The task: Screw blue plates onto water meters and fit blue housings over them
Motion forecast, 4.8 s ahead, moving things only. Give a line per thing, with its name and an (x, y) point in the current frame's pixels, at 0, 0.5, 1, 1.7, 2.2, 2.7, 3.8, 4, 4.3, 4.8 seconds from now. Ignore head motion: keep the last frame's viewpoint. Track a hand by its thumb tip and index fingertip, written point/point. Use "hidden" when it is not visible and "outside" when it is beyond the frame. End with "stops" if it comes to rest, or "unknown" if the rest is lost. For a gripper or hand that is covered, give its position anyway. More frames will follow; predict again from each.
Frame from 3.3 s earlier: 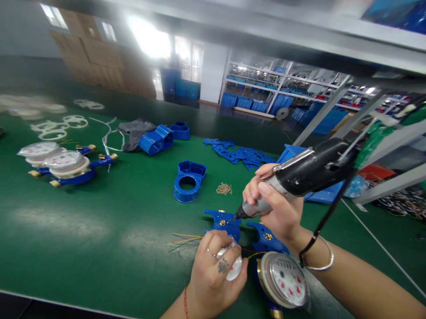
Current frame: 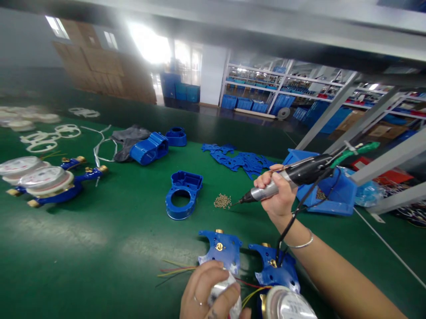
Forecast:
black and silver electric screwdriver: (290, 178) outside hidden hidden hidden hidden (242, 207) (242, 200) stops
water meter with white dial: (224, 294) (226, 313) (226, 313) (226, 313) (226, 313) (221, 306) (217, 282) (217, 280) stops
left hand: (237, 302)/(236, 290) (217, 238)/(225, 230) (227, 265)/(226, 276) outside/(224, 318) outside outside outside outside outside outside

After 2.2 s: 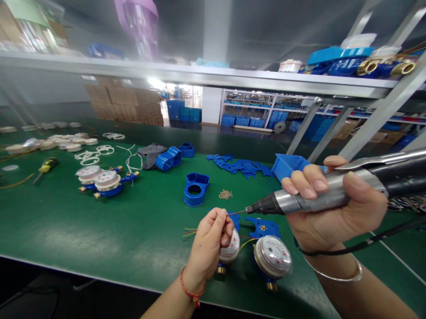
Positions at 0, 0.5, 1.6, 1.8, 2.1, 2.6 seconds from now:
black and silver electric screwdriver: (346, 189) (323, 183) (232, 172) stops
water meter with white dial: (230, 245) (227, 242) (224, 238) stops
left hand: (231, 209)/(229, 225) (233, 239)/(231, 253) (240, 251)/(246, 247) stops
right hand: (351, 176)/(334, 166) (314, 172)/(310, 165) (214, 179)/(219, 171) (214, 178)/(220, 176) (212, 179)/(220, 176) (215, 177)/(220, 173)

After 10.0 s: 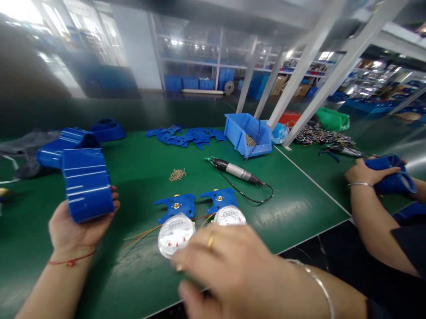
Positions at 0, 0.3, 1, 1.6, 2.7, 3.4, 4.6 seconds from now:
blue plastic meter housing: (87, 183) (88, 184) (92, 186) (194, 169) (202, 172) (171, 181) (223, 205)
left hand: (78, 197)/(101, 184) (70, 191)/(104, 178) (106, 198)/(126, 179) (181, 160)/(193, 167) (204, 167)/(196, 167) (154, 184)/(165, 177) (229, 211)/(218, 204)
right hand: (244, 222)/(255, 208) (205, 231)/(204, 217) (207, 205)/(203, 203) (216, 194)/(214, 199) (221, 193)/(212, 187) (224, 218)/(218, 219) (241, 214)/(231, 208)

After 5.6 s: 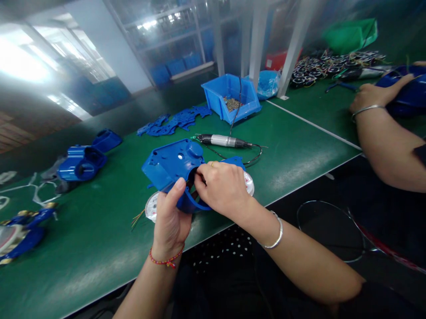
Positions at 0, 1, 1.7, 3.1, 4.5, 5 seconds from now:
water meter with white dial: (246, 183) (246, 183) (246, 183) (242, 188) hidden (283, 113)
blue plastic meter housing: (177, 172) (228, 169) (225, 171) (239, 180) (265, 117) (265, 117)
left hand: (186, 176)/(186, 167) (224, 189)/(193, 153) (200, 166)/(204, 168) (217, 168)/(210, 157) (115, 243)/(142, 245) (71, 159)/(57, 158)
right hand: (199, 174)/(201, 179) (237, 135)/(214, 146) (235, 127)/(217, 143) (247, 152)/(245, 151) unknown

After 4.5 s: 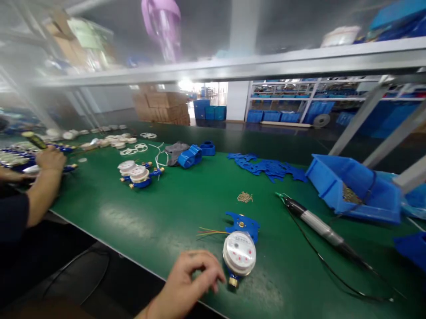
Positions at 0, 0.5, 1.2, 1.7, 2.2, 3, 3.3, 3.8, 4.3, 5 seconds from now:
blue plastic meter housing: (190, 156) (193, 155) (179, 184) (183, 204) (208, 210) (194, 205) (194, 205) (194, 208) (195, 209) (218, 216)
left hand: (218, 266)/(224, 283) (194, 154)/(189, 149) (176, 192)/(175, 191) (171, 213)/(176, 207) (206, 216)/(202, 206) (193, 204)/(203, 202) (196, 207)/(203, 204) (198, 208)/(205, 206) (202, 213)/(204, 208) (229, 233)/(208, 195)

